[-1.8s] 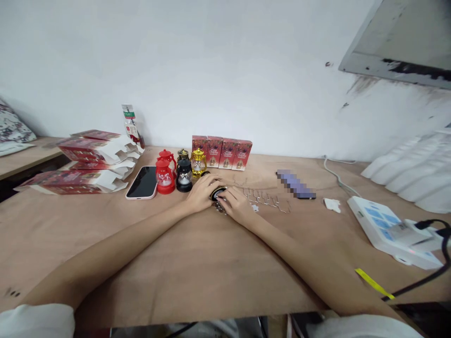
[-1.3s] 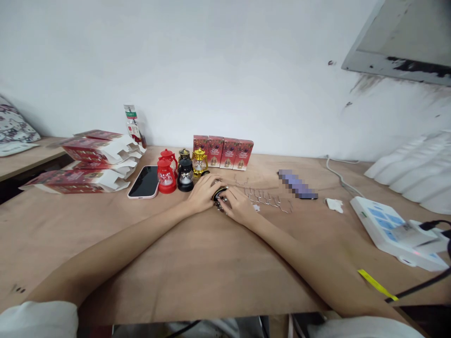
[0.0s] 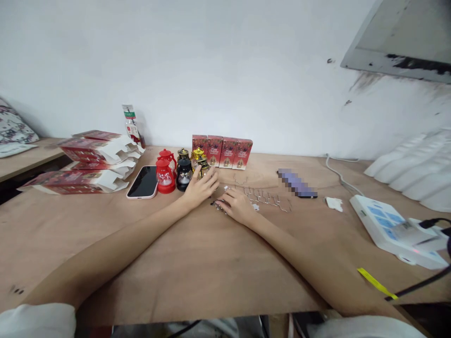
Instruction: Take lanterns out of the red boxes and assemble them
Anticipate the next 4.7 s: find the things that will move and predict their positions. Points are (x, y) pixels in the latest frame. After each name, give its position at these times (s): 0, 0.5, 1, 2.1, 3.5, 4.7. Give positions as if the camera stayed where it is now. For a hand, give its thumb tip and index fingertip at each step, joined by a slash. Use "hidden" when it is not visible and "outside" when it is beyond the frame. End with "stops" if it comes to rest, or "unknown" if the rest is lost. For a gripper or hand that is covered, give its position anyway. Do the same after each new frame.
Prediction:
pile of silver button batteries: (219, 206) (219, 206) (220, 207) (228, 208) (221, 201) (221, 208)
left hand: (212, 184)/(220, 186) (209, 189)/(223, 186) (210, 194)/(222, 186) (231, 219)/(230, 196) (215, 194)/(219, 189) (213, 191)/(217, 189)
right hand: (216, 202)/(218, 203) (219, 198)/(216, 198) (209, 215)/(207, 204) (241, 190)/(234, 188) (230, 216)/(228, 207) (229, 195)/(224, 195)

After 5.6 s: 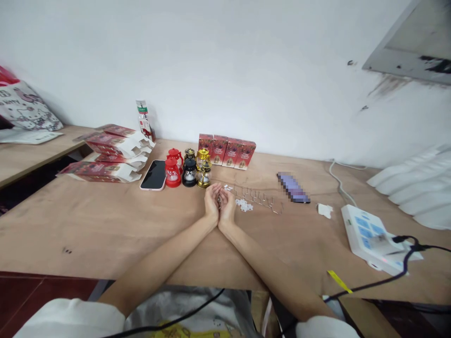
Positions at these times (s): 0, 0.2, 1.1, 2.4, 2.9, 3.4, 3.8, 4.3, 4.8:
left hand: (211, 189)/(217, 187) (210, 189)/(217, 186) (211, 181)/(218, 182) (217, 186)/(218, 186) (216, 185)/(217, 187) (217, 190)/(217, 188) (217, 192)/(218, 188) (217, 191)/(217, 189) (217, 210)/(217, 194)
right hand: (227, 193)/(223, 191) (228, 194)/(224, 191) (231, 186)/(227, 188) (212, 222)/(215, 200) (213, 211)/(212, 202) (215, 208)/(212, 203) (220, 209)/(215, 205) (220, 206)/(218, 208) (222, 203)/(219, 206)

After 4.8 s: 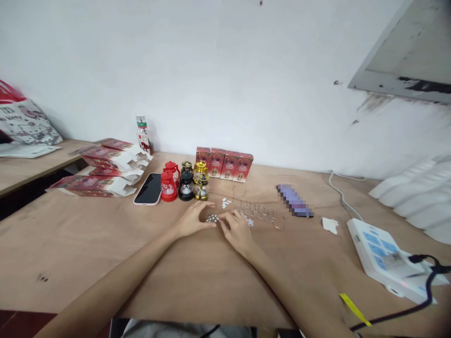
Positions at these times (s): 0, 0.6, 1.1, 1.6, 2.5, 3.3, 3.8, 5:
left hand: (215, 226)/(215, 208) (208, 228)/(206, 217) (208, 226)/(206, 227) (209, 223)/(206, 225) (211, 230)/(205, 216) (210, 230)/(209, 214) stops
right hand: (221, 219)/(218, 222) (218, 224)/(218, 224) (227, 228)/(224, 231) (225, 226)/(221, 227) (220, 230)/(216, 228) (220, 235)/(216, 225) (221, 234)/(217, 221) (225, 229)/(225, 218)

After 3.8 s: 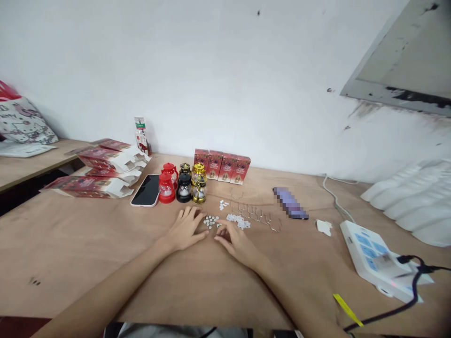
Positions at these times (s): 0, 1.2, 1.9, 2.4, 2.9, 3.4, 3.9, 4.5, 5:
left hand: (208, 232)/(207, 216) (210, 229)/(208, 217) (216, 226)/(215, 220) (210, 224)/(207, 226) (216, 216)/(215, 218) (220, 218)/(219, 218) (211, 216)/(211, 215) stops
right hand: (219, 236)/(215, 222) (223, 230)/(223, 220) (224, 224)/(223, 217) (230, 225)/(224, 219) (229, 224)/(223, 218) (229, 223)/(224, 217) (230, 225)/(225, 219) (229, 219)/(223, 216) (226, 219)/(223, 215)

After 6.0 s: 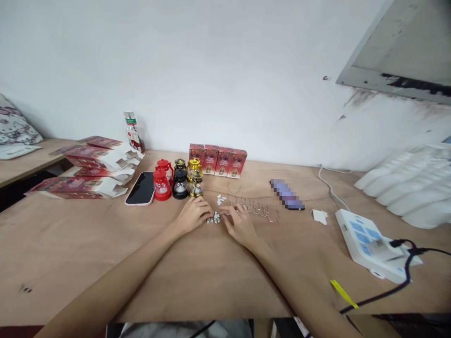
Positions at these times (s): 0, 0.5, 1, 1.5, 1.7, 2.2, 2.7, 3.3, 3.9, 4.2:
red cardboard lantern box: (238, 164) (238, 164) (238, 164) (238, 164) (238, 164) (238, 164) (237, 163) (238, 163) (251, 151) (215, 147)
left hand: (213, 215)/(212, 218) (213, 226)/(208, 217) (210, 224)/(207, 219) (210, 219)/(210, 220) (210, 218)/(208, 218) (219, 216)/(215, 216) (225, 229)/(224, 204) (223, 218)/(218, 208) (227, 191)/(221, 179) (205, 129)/(194, 125)
right hand: (225, 215)/(220, 213) (227, 216)/(220, 214) (226, 217)/(220, 214) (224, 218)/(219, 217) (224, 218)/(219, 216) (227, 217)/(221, 214) (242, 167)/(239, 156) (236, 166)/(241, 153) (287, 146)/(272, 143) (254, 136)/(243, 125)

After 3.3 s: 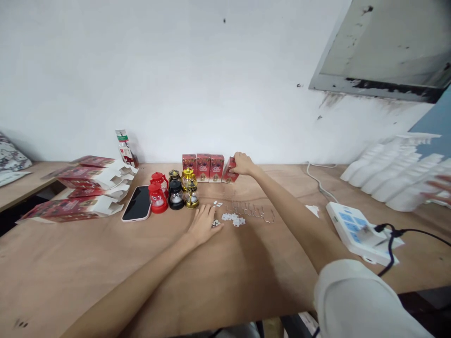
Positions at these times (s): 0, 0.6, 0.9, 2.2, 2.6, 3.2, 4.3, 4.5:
red cardboard lantern box: (230, 169) (240, 158) (205, 159) (183, 166) (181, 164) (178, 160) (108, 139) (65, 122)
white mini lantern: hidden hidden hidden hidden hidden hidden (215, 173) (212, 187)
left hand: (222, 224)/(216, 215) (222, 197)/(215, 186) (194, 144)/(185, 140) (176, 148)/(168, 142) (173, 146)/(172, 153) (171, 144)/(167, 151) (94, 125)/(64, 129) (53, 125)/outside
right hand: (230, 172)/(233, 160) (271, 150)/(258, 148) (239, 146)/(229, 137) (218, 174)/(218, 161) (221, 161)/(221, 163) (213, 161)/(213, 174) (227, 159)/(227, 163) (216, 173)/(214, 177)

